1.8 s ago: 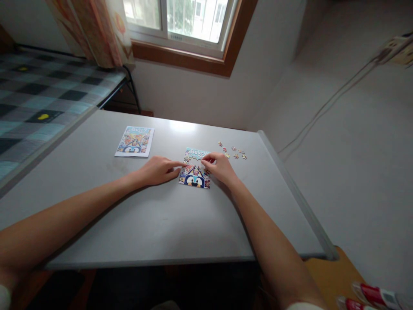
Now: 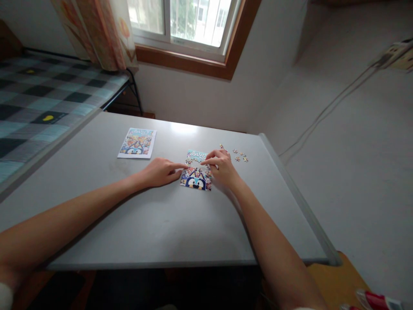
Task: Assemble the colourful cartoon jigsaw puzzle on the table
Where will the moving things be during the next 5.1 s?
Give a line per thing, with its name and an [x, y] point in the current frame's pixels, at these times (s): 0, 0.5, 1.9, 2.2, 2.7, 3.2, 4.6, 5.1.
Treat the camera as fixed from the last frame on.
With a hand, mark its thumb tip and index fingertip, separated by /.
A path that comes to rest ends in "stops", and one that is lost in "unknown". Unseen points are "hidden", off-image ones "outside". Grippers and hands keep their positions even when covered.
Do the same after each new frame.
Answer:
right hand: [210, 163]/[198, 167] [204, 170]/[197, 176] [255, 155]/[252, 151] [256, 157]/[252, 152] [256, 158]/[252, 154] [252, 158]/[250, 156] stops

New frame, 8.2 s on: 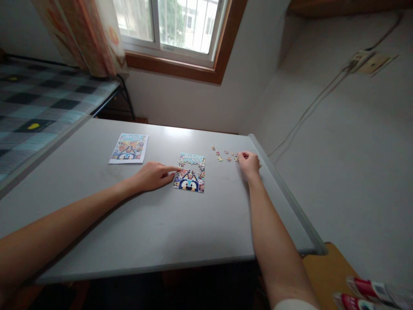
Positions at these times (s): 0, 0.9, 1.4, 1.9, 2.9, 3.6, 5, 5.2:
right hand: [239, 153]/[237, 156] [249, 152]/[241, 153] [252, 151]/[254, 147] [256, 154]/[252, 148] [236, 155]/[235, 155] [227, 161]/[228, 158] [232, 164]/[231, 161] [230, 165]/[230, 163]

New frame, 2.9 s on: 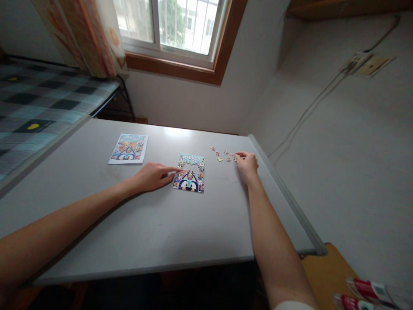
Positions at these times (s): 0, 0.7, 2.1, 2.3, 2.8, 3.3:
right hand: [236, 156]/[235, 155] [227, 162]/[228, 158] [232, 165]/[231, 161] [230, 166]/[230, 164] [228, 166]/[230, 166] [231, 165]/[230, 162]

